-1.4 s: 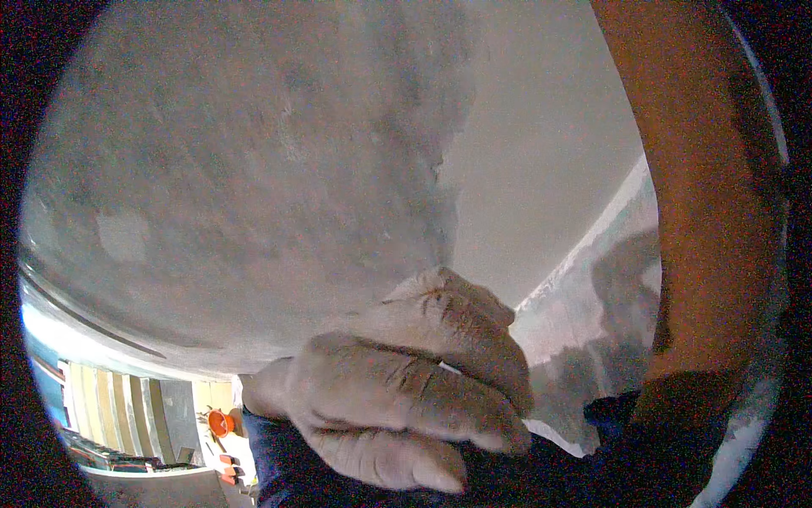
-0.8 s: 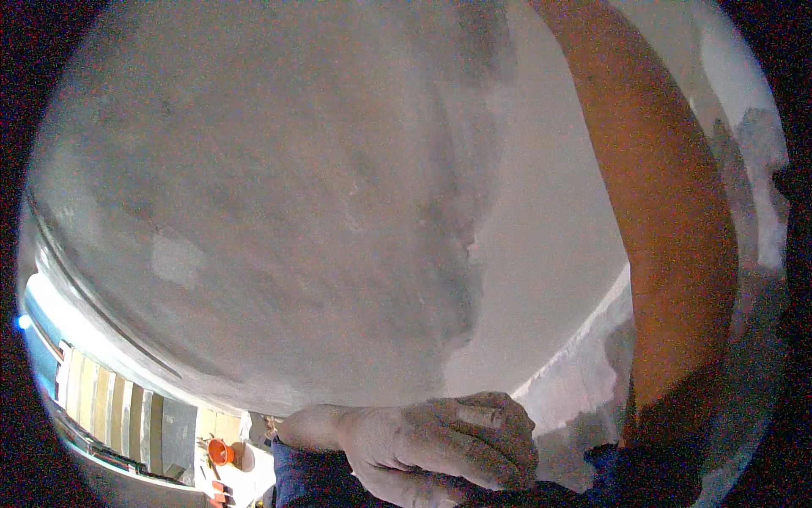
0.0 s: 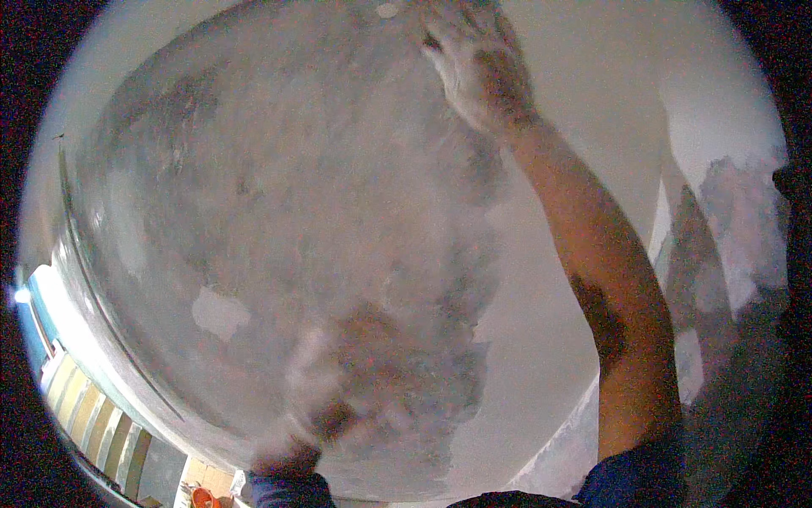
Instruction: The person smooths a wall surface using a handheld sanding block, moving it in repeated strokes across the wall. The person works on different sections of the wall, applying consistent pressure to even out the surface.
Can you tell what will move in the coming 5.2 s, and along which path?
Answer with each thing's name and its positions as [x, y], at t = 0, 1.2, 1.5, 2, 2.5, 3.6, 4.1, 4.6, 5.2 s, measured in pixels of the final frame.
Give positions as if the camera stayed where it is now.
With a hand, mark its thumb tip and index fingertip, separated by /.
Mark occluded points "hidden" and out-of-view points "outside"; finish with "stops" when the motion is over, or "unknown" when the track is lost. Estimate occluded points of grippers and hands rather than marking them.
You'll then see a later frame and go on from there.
reddish-brown sanding block: [447, 25] [487, 2] [470, 310] [488, 220] [482, 179] [458, 120] outside outside outside
left hand: [383, 364]/[392, 336] [267, 201]/[253, 162] [270, 192]/[257, 156] [273, 193]/[261, 155] [289, 226]/[266, 180] [450, 138]/[460, 104] outside outside outside
right hand: [434, 68]/[426, 27] [471, 35]/[472, 4] [462, 299]/[451, 265] [461, 222]/[462, 180] [456, 206]/[464, 154] [541, 294]/[556, 267] [516, 296]/[554, 267] [531, 301]/[559, 271] [545, 302]/[571, 272]

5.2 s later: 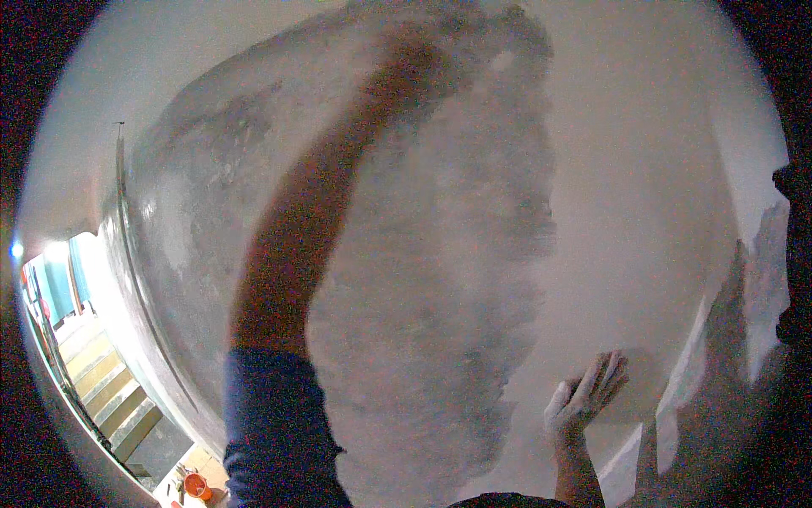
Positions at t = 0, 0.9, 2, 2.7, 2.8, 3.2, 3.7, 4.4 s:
reddish-brown sanding block: [429, 48] [310, 8] [471, 87] [346, 19] [390, 48] [323, 28] [336, 93] [342, 79]
left hand: [397, 47]/[387, 23] outside [450, 83]/[458, 50] [381, 32]/[384, 6] [391, 62]/[397, 34] [355, 36]/[358, 11] [344, 110]/[358, 75] [357, 95]/[372, 63]
right hand: [574, 379]/[605, 352] [574, 380]/[600, 352] [559, 379]/[584, 352] [546, 372]/[570, 347] [547, 371]/[570, 346] [545, 367]/[568, 340] [421, 103]/[422, 65] [421, 61]/[428, 23]

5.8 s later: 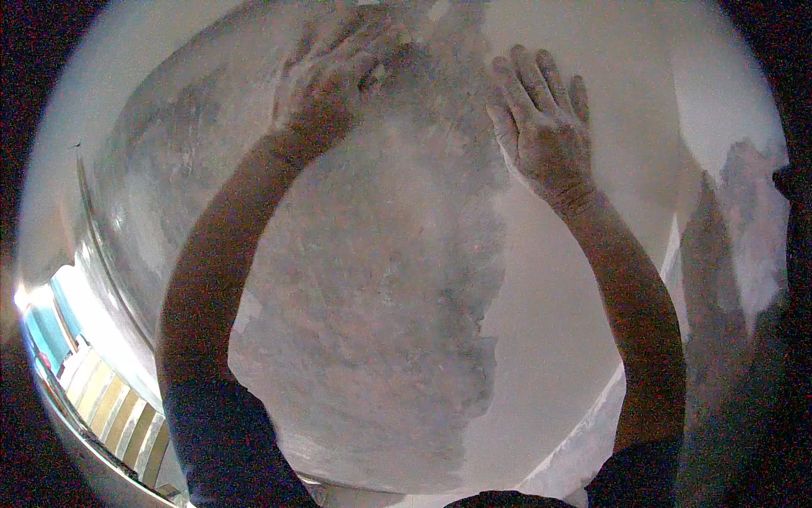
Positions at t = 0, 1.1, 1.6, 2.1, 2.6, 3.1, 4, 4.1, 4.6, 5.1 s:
reddish-brown sanding block: [368, 53] hidden [255, 29] [239, 22] [234, 18] [385, 55] [367, 36] [367, 32] [364, 15] outside
left hand: [362, 37]/[383, 9] outside [268, 18]/outside [257, 20]/outside [249, 25]/[247, 1] [348, 34]/[354, 1] [393, 55]/[404, 19] [389, 3]/outside outside outside
right hand: [496, 104]/[494, 59] [501, 136]/[501, 93] [491, 127]/[484, 86] [382, 15]/outside [435, 32]/outside [477, 114]/[489, 68] [529, 206]/[539, 165] [535, 213]/[546, 172] [568, 258]/[588, 219] [729, 376]/[760, 354]

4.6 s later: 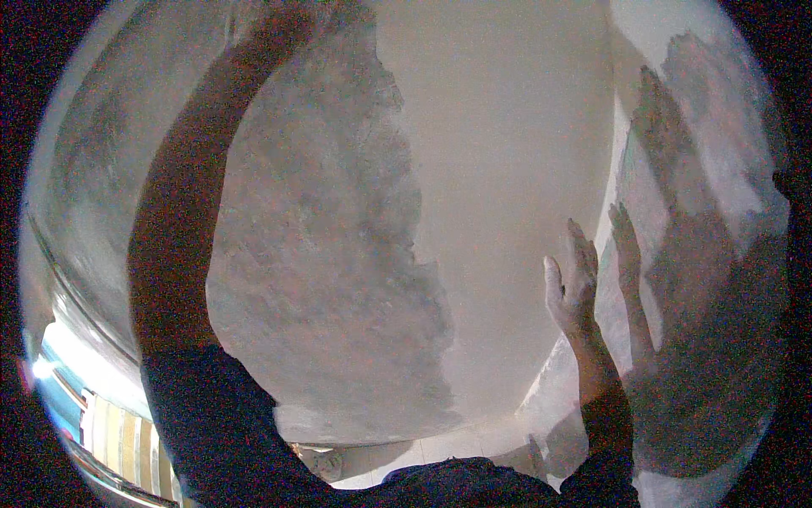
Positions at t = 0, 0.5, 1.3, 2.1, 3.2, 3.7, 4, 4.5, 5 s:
reddish-brown sanding block: [322, 28] [315, 6] [378, 60] hidden [365, 17] [380, 22] [402, 234] [417, 181] [371, 87]
left hand: outside outside [380, 67]/[397, 37] outside [360, 9]/outside [400, 38]/[401, 2] [409, 230]/[424, 193] [413, 176]/[430, 143] [407, 73]/[403, 35]
right hand: [552, 261]/[571, 225] [689, 373]/[716, 362] [671, 401]/[692, 404] [677, 408]/[694, 393] [692, 398]/[712, 388] [697, 384]/[718, 374] [701, 385]/[719, 374] [703, 384]/[720, 374] [713, 390]/[726, 379]

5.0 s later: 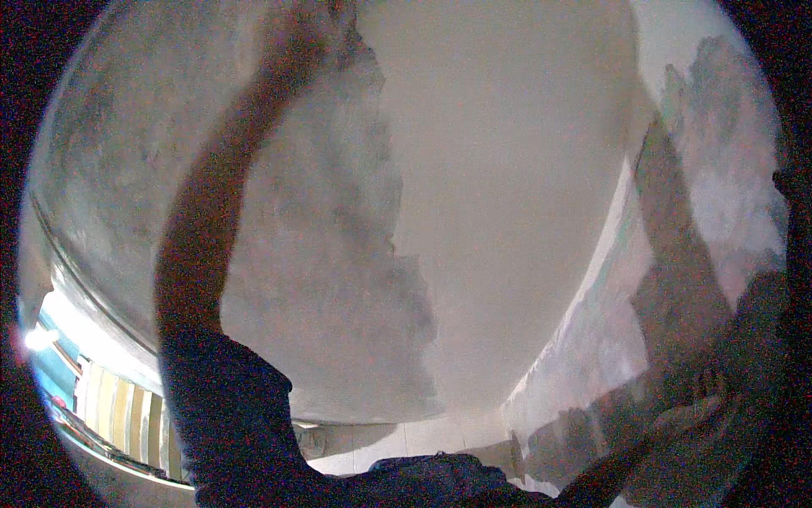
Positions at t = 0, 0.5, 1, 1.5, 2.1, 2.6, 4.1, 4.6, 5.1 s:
reddish-brown sanding block: [327, 13] [404, 206] [444, 313] [472, 375] [475, 226] [470, 181] [451, 84] [432, 51] [437, 28]
left hand: outside [372, 49]/[377, 1] [448, 328]/[463, 309] [476, 378]/[489, 364] [283, 285]/[247, 274] [282, 288]/[247, 275] [294, 290]/[264, 279] [299, 294]/[271, 281] [301, 298]/[273, 287]
right hand: [723, 408]/[737, 397] [728, 381]/[740, 369] [725, 371]/[738, 357] [483, 380]/[473, 366] [456, 245]/[457, 218] [445, 218]/[451, 174] [424, 125]/[437, 83] [414, 89]/[422, 48] [409, 67]/[418, 25]

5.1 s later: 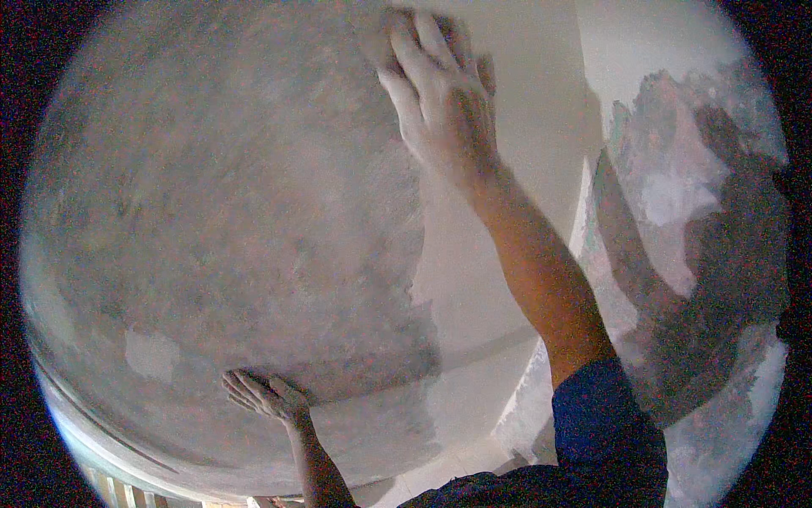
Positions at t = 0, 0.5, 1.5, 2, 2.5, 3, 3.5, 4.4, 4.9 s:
reddish-brown sanding block: [419, 44] [429, 16] [463, 245] [467, 308] [513, 192] [494, 297] [499, 273] [494, 282] [493, 199]
left hand: [270, 375]/[235, 368] [273, 378]/[240, 369] [286, 387]/[250, 381] [367, 257]/[352, 205] [457, 34]/outside outside [465, 169]/[479, 110] [434, 130]/[452, 74] [302, 202]/[295, 136]
right hand: [383, 89]/[397, 40] [403, 52]/[419, 8] outside [453, 330]/[456, 304] [485, 235]/[506, 189] [478, 322]/[489, 295] [481, 303]/[492, 271] [474, 309]/[485, 278] [468, 230]/[475, 187]

